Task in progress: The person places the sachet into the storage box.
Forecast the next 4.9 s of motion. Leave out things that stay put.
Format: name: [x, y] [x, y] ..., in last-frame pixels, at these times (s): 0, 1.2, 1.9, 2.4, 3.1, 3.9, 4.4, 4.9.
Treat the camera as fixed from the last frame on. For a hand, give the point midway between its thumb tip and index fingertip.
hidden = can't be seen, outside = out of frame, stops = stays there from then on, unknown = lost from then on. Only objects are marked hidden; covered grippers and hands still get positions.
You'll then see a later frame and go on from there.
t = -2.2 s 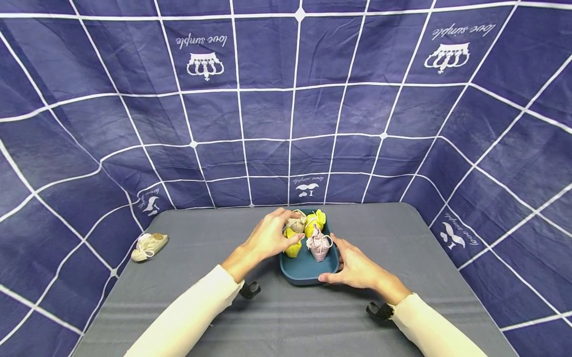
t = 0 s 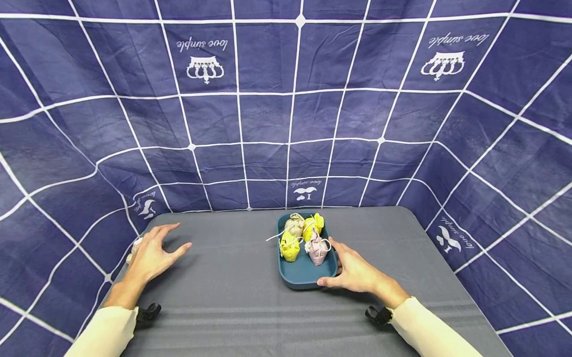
beige cloth sachet: [136, 248] [162, 249] [163, 246] [168, 242] [179, 239] [199, 234] [217, 234] [234, 236]
left hand: [176, 237] [168, 251] [157, 248] [163, 244] [171, 239] [193, 234] [212, 235] [229, 237]

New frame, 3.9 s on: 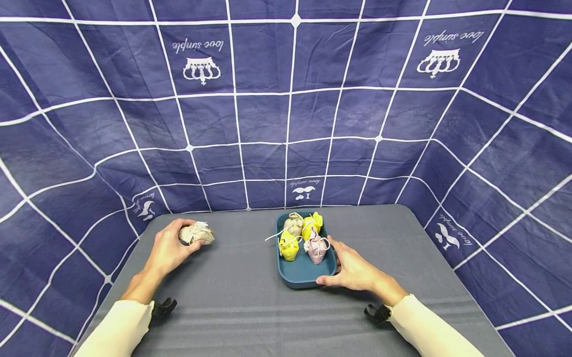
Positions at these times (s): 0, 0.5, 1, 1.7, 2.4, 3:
beige cloth sachet: [197, 234] [215, 234] [232, 236] [257, 242] [281, 248] [289, 255]
left hand: [192, 235] [211, 235] [228, 237] [255, 244] [279, 251] [288, 257]

